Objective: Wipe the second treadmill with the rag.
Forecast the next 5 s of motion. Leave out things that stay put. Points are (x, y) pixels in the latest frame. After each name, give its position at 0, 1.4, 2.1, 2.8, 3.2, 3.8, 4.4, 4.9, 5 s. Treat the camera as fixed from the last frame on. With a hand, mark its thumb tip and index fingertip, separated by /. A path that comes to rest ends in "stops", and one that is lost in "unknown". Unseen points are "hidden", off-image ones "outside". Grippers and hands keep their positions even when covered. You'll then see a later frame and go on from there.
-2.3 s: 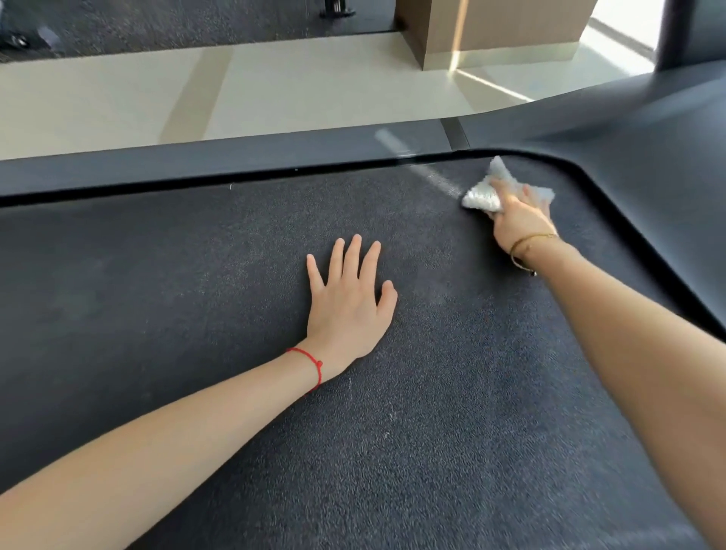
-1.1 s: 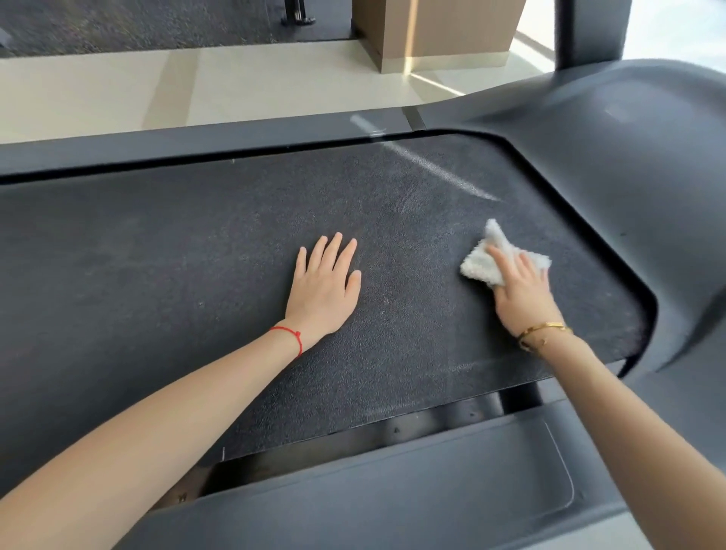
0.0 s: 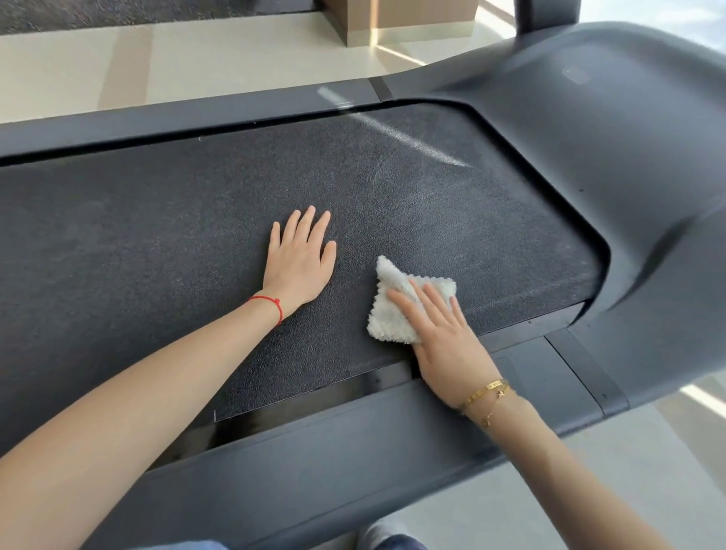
white rag: (406, 302) (448, 228) (429, 183) (368, 119) (402, 112) (404, 190) (371, 246) (235, 239) (198, 276)
left hand: (329, 241)/(322, 210) (329, 241)/(323, 210) (330, 213)/(319, 186) (332, 209)/(319, 181) (332, 209)/(320, 181) (332, 212)/(321, 184) (291, 258)/(285, 224) (155, 323)/(140, 286) (137, 333)/(122, 294)
right hand: (424, 332)/(396, 284) (427, 245)/(429, 220) (418, 193)/(420, 177) (355, 129)/(353, 110) (396, 120)/(393, 96) (399, 207)/(390, 189) (363, 267)/(348, 241) (228, 261)/(214, 239) (194, 300)/(171, 276)

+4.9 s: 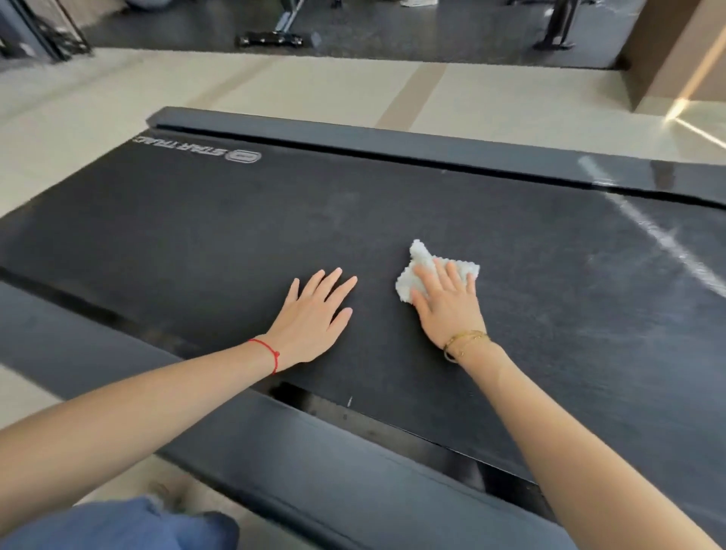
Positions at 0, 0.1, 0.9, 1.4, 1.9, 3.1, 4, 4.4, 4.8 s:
white rag: (433, 274) (392, 290) (304, 246) (328, 249) (321, 306) (294, 236) (247, 182) (191, 179) (221, 182)
left hand: (346, 308)/(351, 276) (332, 308)/(337, 275) (250, 269)/(255, 242) (242, 259)/(246, 231) (232, 264)/(239, 235) (204, 265)/(215, 240) (158, 228)/(166, 206) (144, 218)/(152, 196) (138, 220)/(146, 197)
right hand: (419, 289)/(418, 266) (380, 307)/(374, 279) (292, 257)/(291, 239) (315, 263)/(321, 244) (306, 322)/(318, 295) (288, 249)/(289, 227) (237, 189)/(241, 178) (184, 186)/(183, 174) (211, 190)/(217, 176)

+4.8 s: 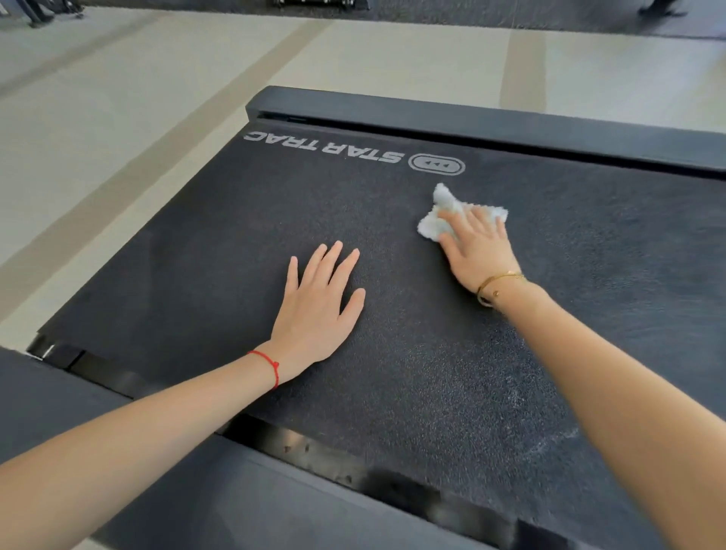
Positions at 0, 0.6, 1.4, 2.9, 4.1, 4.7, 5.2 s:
white rag: (458, 219) (494, 323) (389, 351) (271, 169) (281, 357) (380, 311) (505, 272)
left hand: (357, 288)/(351, 246) (358, 290)/(351, 251) (353, 291)/(351, 255) (207, 275)/(197, 242) (216, 292)/(208, 255) (338, 298)/(340, 257) (416, 263)/(417, 227)
right hand: (446, 232)/(442, 206) (481, 344)/(475, 310) (379, 382)/(375, 341) (263, 177)/(261, 160) (275, 388)/(259, 348) (369, 336)/(365, 297) (488, 286)/(488, 260)

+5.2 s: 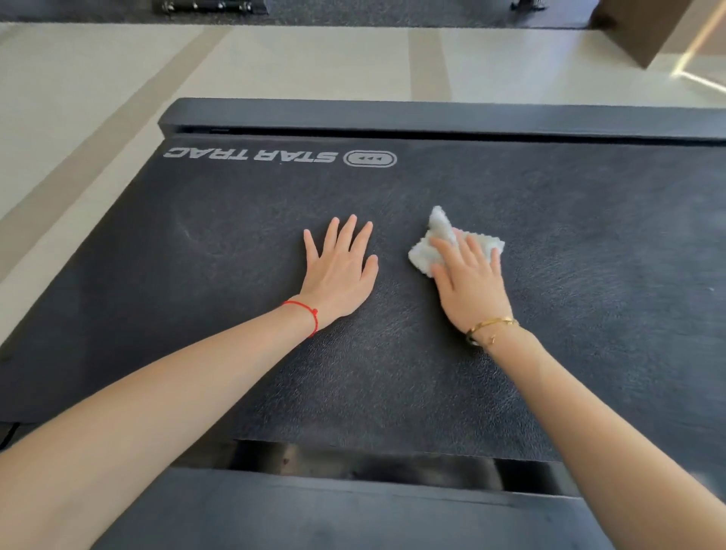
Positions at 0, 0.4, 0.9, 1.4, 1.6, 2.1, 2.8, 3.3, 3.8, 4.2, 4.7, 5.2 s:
white rag: (453, 246) (450, 184) (407, 144) (391, 182) (418, 227) (468, 330) (452, 358) (531, 335) (490, 284) (438, 301) (451, 311) (476, 354)
left hand: (372, 253)/(366, 219) (373, 252)/(367, 217) (374, 252)/(366, 217) (374, 252)/(368, 218) (374, 253)/(367, 220) (374, 276)/(363, 240) (375, 281)/(364, 243) stops
right hand: (441, 262)/(435, 239) (439, 191)/(438, 178) (399, 148)/(398, 126) (386, 194)/(377, 166) (412, 245)/(402, 223) (463, 356)/(454, 312) (435, 387)/(429, 339) (513, 353)/(517, 315) (478, 299)/(477, 269) (436, 321)/(424, 286) (449, 334)/(434, 302) (470, 382)/(452, 342)

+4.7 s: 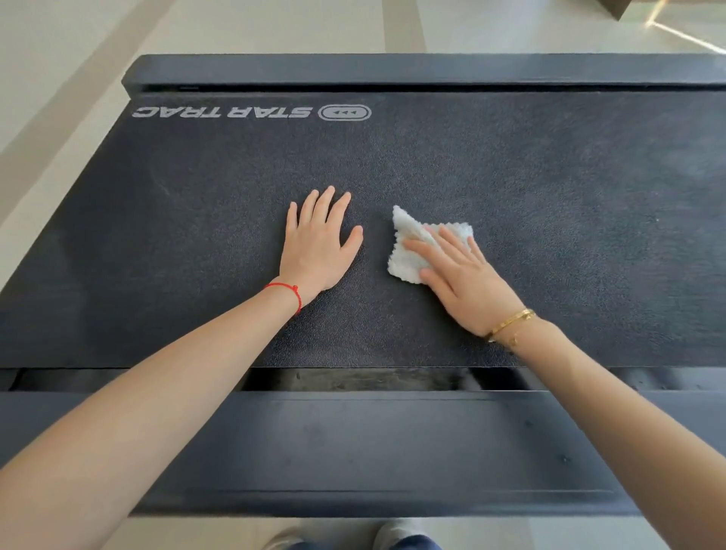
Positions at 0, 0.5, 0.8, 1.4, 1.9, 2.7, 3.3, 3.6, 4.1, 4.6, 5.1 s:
white rag: (425, 247) (447, 281) (541, 274) (570, 287) (500, 246) (439, 191) (316, 233) (307, 198) (342, 182) (261, 256) (285, 276)
left hand: (355, 225)/(343, 192) (356, 227)/(344, 193) (358, 234)/(347, 201) (422, 277)/(414, 234) (423, 279)/(415, 236) (370, 279)/(367, 238) (215, 272)/(205, 237) stops
right hand: (424, 268)/(410, 241) (443, 306)/(427, 273) (532, 296)/(523, 262) (558, 310)/(553, 272) (496, 265)/(484, 233) (431, 203)/(422, 182) (318, 248)/(300, 223) (300, 213)/(289, 192) (338, 196)/(328, 174) (269, 274)/(241, 250) (287, 299)/(265, 273)

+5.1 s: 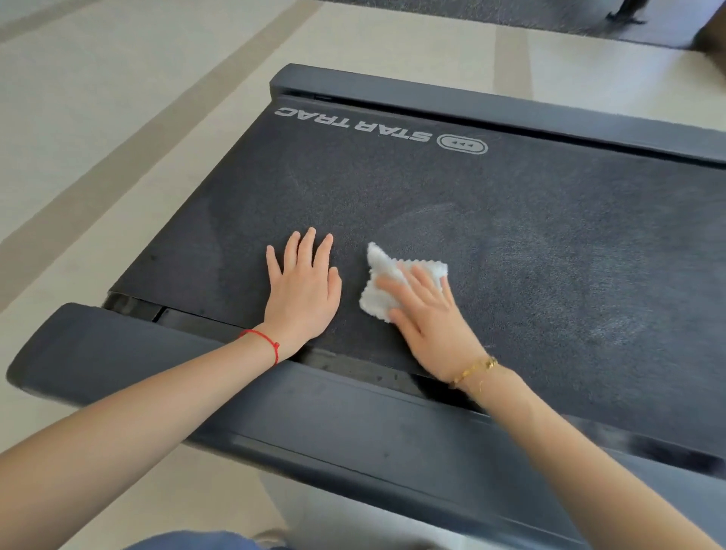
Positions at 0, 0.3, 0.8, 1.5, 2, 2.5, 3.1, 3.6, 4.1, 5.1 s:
white rag: (399, 284) (445, 291) (386, 311) (375, 270) (374, 192) (367, 188) (326, 273) (325, 288) (431, 245) (456, 189)
left hand: (330, 268)/(325, 234) (332, 269)/(332, 236) (338, 278)/(340, 242) (326, 270)/(331, 237) (258, 233)/(249, 204) (255, 233)/(248, 204) (255, 233)/(248, 204) (256, 233)/(249, 205) (341, 239)/(337, 208) (364, 237)/(356, 204)
right hand: (397, 305)/(381, 277) (442, 311)/(430, 277) (381, 335)/(371, 296) (367, 288)/(360, 256) (363, 202)/(360, 184) (361, 198)/(357, 180) (332, 291)/(316, 261) (328, 310)/(311, 282) (422, 259)/(416, 235) (453, 199)/(448, 173)

